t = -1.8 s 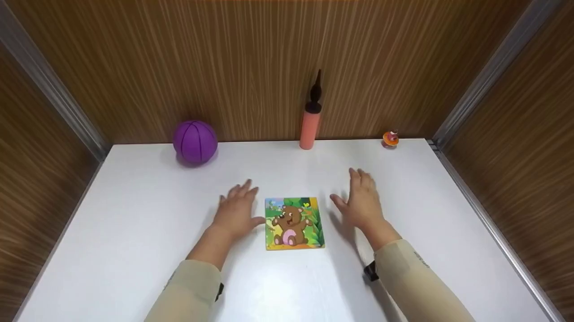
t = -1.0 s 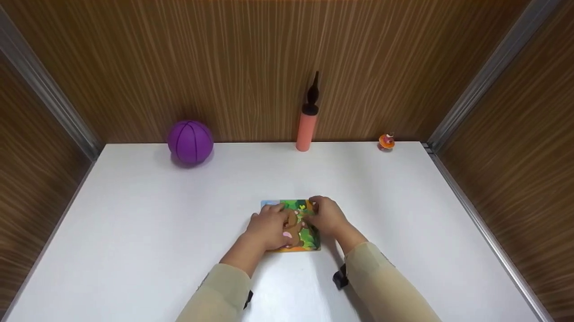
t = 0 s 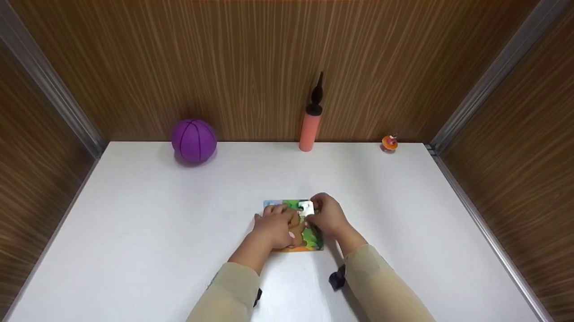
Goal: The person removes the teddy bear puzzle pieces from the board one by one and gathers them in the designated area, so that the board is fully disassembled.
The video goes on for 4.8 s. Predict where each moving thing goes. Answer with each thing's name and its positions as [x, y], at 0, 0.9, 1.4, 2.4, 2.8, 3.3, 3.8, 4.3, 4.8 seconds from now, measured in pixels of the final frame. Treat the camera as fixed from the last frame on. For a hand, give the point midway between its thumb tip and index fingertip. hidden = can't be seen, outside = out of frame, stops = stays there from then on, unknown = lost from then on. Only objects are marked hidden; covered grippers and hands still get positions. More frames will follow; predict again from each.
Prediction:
green corner puzzle piece with yellow butterfly: [306, 207] [308, 204] [322, 191] [327, 191] stops
left hand: [301, 226] [301, 224] [301, 223] [304, 223] [300, 224] [302, 225] [298, 223] [291, 217] [289, 216]
right hand: [314, 208] [319, 202] [332, 188] [338, 188] [339, 189] [335, 190] [307, 206] [305, 211] [306, 211]

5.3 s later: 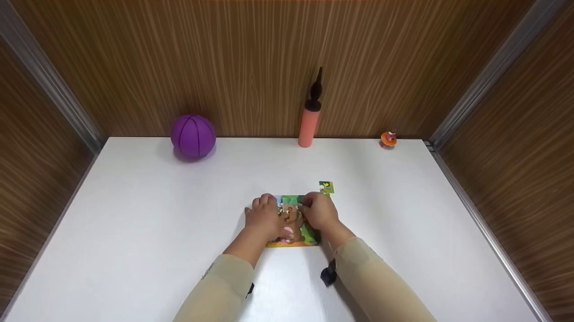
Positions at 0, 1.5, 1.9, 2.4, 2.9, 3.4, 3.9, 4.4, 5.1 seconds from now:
green and brown puzzle piece with bear's forehead: [290, 202] [336, 187] [347, 185] stops
right hand: [306, 203] [353, 186] [362, 185] [365, 184] [365, 183] [365, 184] [349, 186] [313, 196] [285, 207]

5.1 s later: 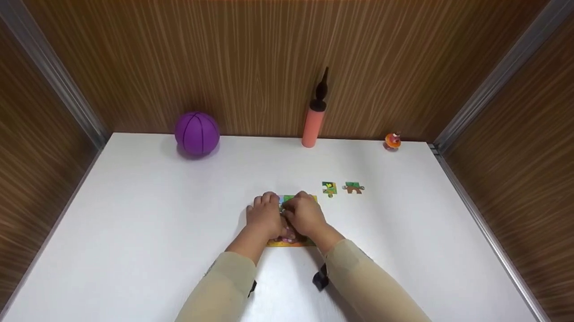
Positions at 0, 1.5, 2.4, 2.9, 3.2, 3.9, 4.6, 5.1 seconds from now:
blue and green corner puzzle piece: [281, 201] [280, 203] [320, 192] [353, 187] [370, 187] [375, 187] stops
right hand: [288, 207] [289, 206] [333, 193] [367, 188] [383, 187] [387, 187] [389, 187] [378, 186]

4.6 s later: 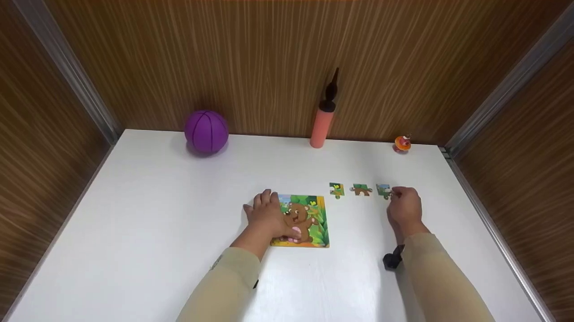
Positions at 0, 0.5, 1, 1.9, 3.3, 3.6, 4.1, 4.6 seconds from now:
right hand: [398, 190] [386, 189] [356, 193] [322, 216] stops

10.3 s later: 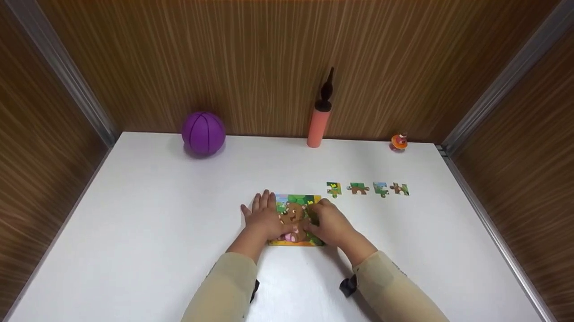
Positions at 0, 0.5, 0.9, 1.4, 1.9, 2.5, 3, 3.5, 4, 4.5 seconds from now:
brown puzzle piece with bear's chest: [295, 218] [295, 218] [296, 219] [297, 218] [299, 217] [314, 215] [331, 215] [338, 213] stops
right hand: [309, 215] [306, 218] [307, 217] [308, 216] [308, 215] [325, 212] [343, 213] [348, 211] stops

